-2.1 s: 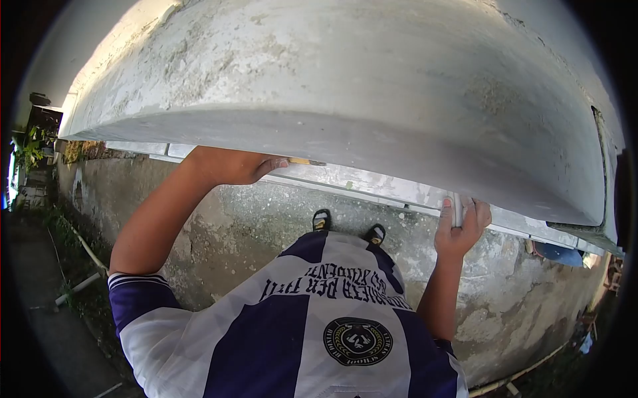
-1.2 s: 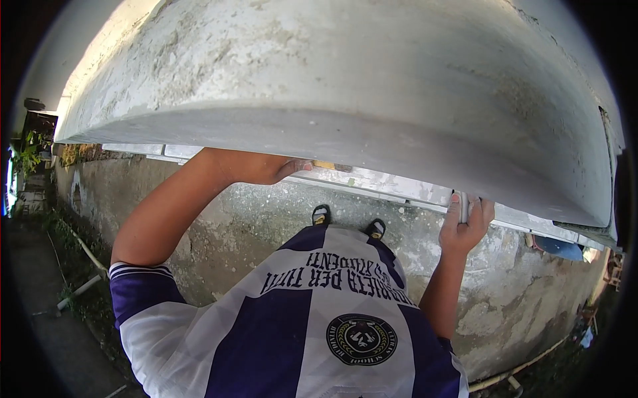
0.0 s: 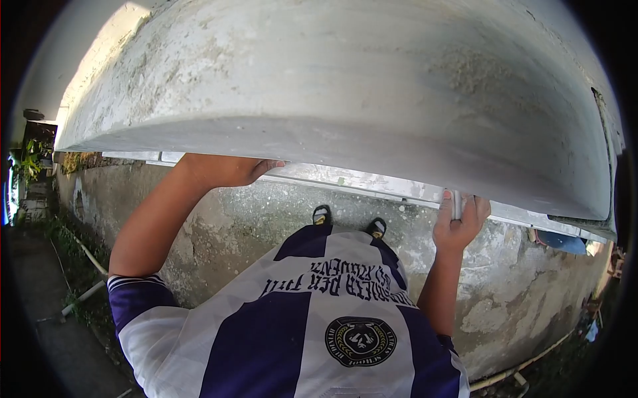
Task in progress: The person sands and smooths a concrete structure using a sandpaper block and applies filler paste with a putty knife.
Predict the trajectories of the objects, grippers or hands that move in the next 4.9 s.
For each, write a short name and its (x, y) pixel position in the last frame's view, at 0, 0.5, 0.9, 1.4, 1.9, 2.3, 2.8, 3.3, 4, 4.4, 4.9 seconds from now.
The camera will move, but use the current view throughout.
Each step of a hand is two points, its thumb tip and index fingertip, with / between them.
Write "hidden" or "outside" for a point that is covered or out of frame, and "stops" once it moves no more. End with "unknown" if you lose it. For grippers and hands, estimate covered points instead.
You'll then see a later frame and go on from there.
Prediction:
left hand: (280, 160)/(280, 141) (275, 157)/(281, 140) (274, 154)/(277, 139) (299, 162)/(301, 144) (319, 161)/(320, 143) (308, 163)/(306, 145) (293, 164)/(295, 146) (298, 161)/(299, 144) (302, 163)/(304, 149) (290, 156)/(295, 139) (285, 159)/(289, 140)

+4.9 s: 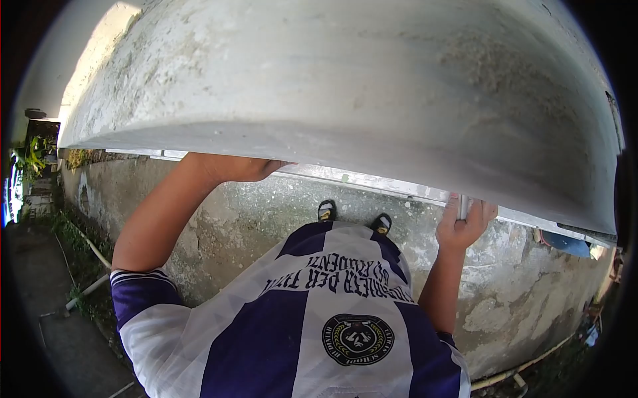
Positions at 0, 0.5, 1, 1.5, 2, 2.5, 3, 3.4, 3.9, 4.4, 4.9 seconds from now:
putty knife with yellow handle: hidden hidden hidden hidden (263, 165) (295, 170) (334, 175) (310, 174) (298, 183) (304, 184) (306, 183)
gray sandpaper block: (463, 207) (462, 207) (462, 209) (463, 210) (464, 208) (463, 205) (463, 203) (464, 204) (475, 211) stops
left hand: (287, 156)/(292, 136) (293, 159)/(298, 142) (257, 159)/(262, 139) (244, 161)/(247, 139) (253, 172)/(256, 156) (273, 178)/(276, 161) (307, 176)/(324, 161) (287, 181)/(295, 169) (275, 195)/(277, 185) (281, 199)/(290, 185) (289, 198)/(305, 181)
right hand: (453, 196)/(465, 182) (454, 196)/(465, 182) (455, 197)/(467, 180) (455, 195)/(467, 179) (452, 194)/(464, 180) (453, 194)/(465, 180) (453, 195)/(464, 181) (457, 194)/(466, 180) (471, 200)/(474, 190) stops

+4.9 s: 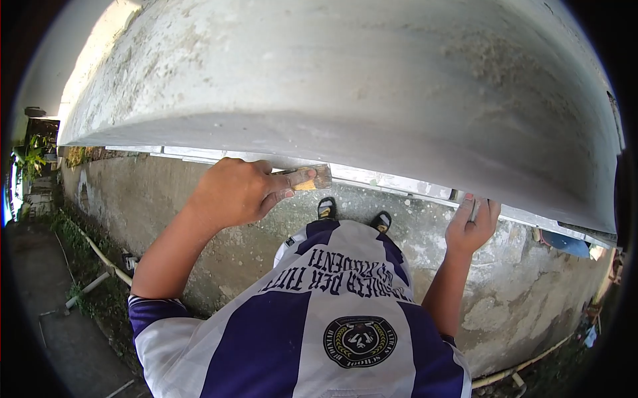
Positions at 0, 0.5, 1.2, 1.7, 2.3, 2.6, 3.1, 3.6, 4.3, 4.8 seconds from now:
putty knife with yellow handle: (306, 180) (305, 168) (325, 170) (313, 171) (305, 165) (334, 166) (331, 169) (337, 170) (333, 168) (350, 175)
left hand: (289, 195)/(305, 178) (280, 184)/(308, 166) (288, 180)/(312, 170) (280, 178)/(304, 168) (277, 182)/(296, 174) (296, 181)/(314, 172) (296, 172)/(318, 165) (303, 179)/(337, 169) (302, 179)/(331, 168) (316, 176)/(355, 166)

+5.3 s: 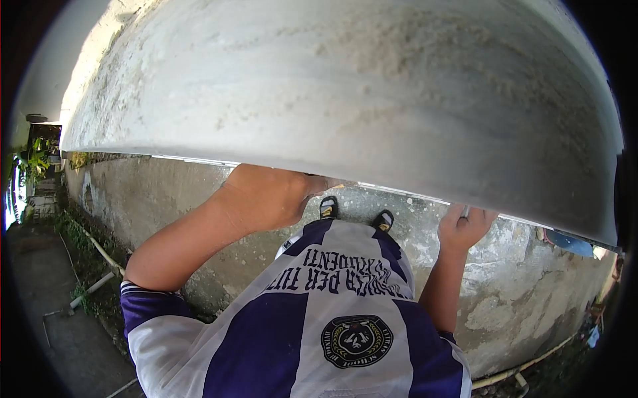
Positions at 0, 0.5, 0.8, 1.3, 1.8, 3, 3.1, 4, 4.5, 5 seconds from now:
putty knife with yellow handle: (337, 185) (347, 181) (321, 186) (307, 172) hidden hidden hidden (361, 170) (362, 174) (281, 173)
left hand: (301, 184)/(338, 165) (310, 195)/(356, 176) (289, 188)/(317, 179) (288, 171)/(304, 154) (276, 154)/(282, 142) (293, 151)/(312, 143) (316, 157)/(332, 148) (326, 175)/(338, 161) (331, 184)/(347, 173) (257, 187)/(273, 173)

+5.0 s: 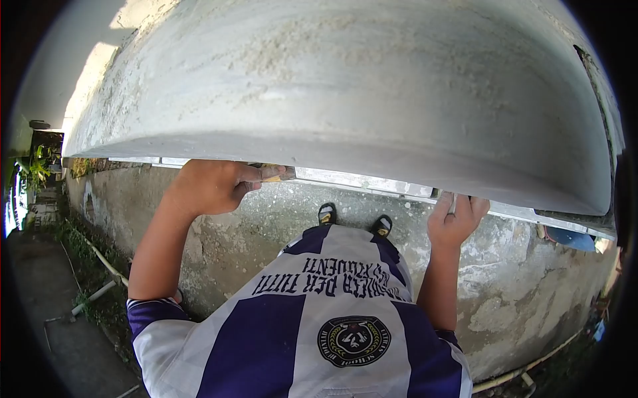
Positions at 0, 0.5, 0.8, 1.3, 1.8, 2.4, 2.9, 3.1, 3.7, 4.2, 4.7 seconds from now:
putty knife with yellow handle: (272, 175) (293, 175) (356, 176) (352, 179) (306, 173) (321, 170) (334, 169) (340, 168) (348, 163) (363, 163) (377, 163)
left hand: (249, 188)/(264, 174) (266, 187)/(286, 179) (318, 186)/(344, 180) (321, 186)/(353, 177) (291, 172)/(293, 157) (275, 153)/(286, 139) (363, 166)/(367, 153) (326, 170)/(329, 153) (326, 168)/(328, 150) (353, 164)/(360, 152) (359, 156)/(372, 140)

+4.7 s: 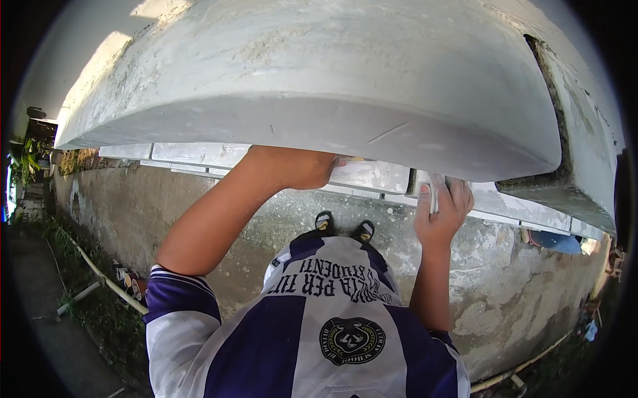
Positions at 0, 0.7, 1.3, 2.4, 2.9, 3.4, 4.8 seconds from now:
putty knife with yellow handle: (354, 159) (365, 164) (388, 170) (366, 160) (382, 164) hidden (341, 160)
left hand: (336, 152)/(349, 138) (333, 172)/(362, 168) (362, 164)/(379, 146) (342, 164)/(356, 144) (361, 165)/(365, 146) (380, 166)/(388, 148) (308, 171)/(327, 157)

